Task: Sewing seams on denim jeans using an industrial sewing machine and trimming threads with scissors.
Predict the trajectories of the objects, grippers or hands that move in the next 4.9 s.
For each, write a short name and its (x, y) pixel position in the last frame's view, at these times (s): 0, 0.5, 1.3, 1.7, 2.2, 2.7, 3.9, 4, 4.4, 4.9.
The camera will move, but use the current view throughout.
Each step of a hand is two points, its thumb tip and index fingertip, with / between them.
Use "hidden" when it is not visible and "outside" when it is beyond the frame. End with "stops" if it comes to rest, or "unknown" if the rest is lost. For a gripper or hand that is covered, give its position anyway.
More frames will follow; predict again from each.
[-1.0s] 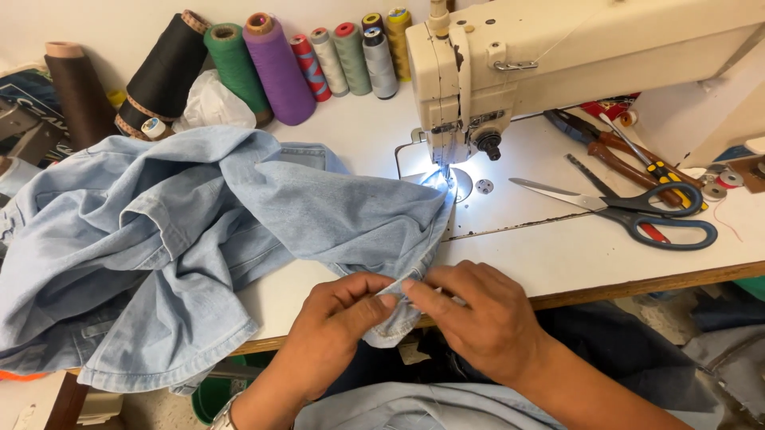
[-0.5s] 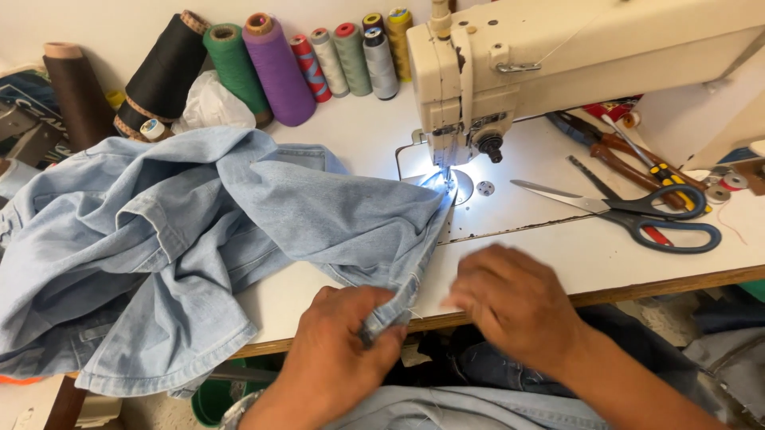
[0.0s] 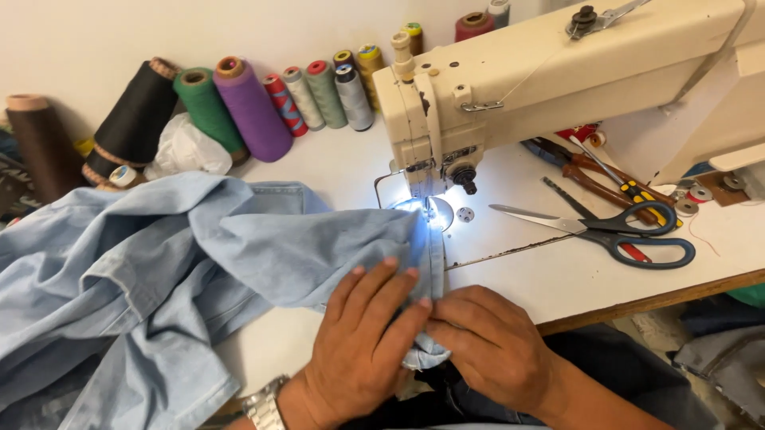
light blue denim jeans: (197, 269) (223, 222) (199, 233) (204, 238) (210, 241) (222, 249) (266, 244) (266, 243) (272, 233) (278, 232)
left hand: (412, 325)/(426, 311) (414, 233)/(410, 230) (395, 220)/(391, 204) (402, 215)/(402, 212) (378, 236)/(395, 218) (404, 321)/(403, 286) (418, 300)/(438, 270) (416, 296)/(438, 267) (425, 314)/(433, 249) (427, 290)/(432, 248)
right hand: (438, 326)/(434, 325) (448, 227)/(461, 200) (430, 232)/(430, 220) (421, 214)/(414, 192) (439, 203)/(446, 193) (464, 283)/(451, 273) (458, 313)/(453, 315) (460, 309)/(453, 312) (449, 291)/(445, 292) (450, 266)/(441, 274)

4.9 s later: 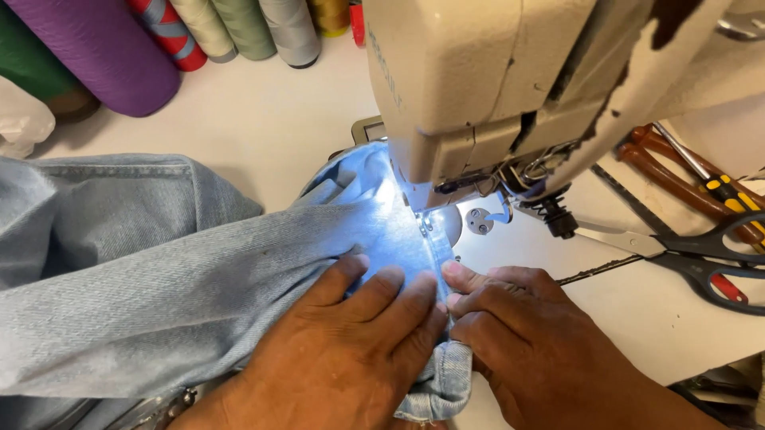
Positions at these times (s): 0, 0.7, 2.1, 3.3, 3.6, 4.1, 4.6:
light blue denim jeans: (137, 299) (151, 277) outside outside outside outside outside
left hand: (452, 401)/(445, 301) (437, 389)/(426, 257) (401, 352)/(377, 349) (386, 380)/(403, 347) (385, 385)/(405, 353) (399, 415)/(398, 394) (403, 429)/(405, 417)
right hand: (476, 331)/(459, 341) (452, 296)/(443, 295) (461, 270)/(434, 269) (457, 328)/(450, 311) (464, 353)/(451, 347) (437, 377)/(446, 352) (486, 366)/(493, 333)

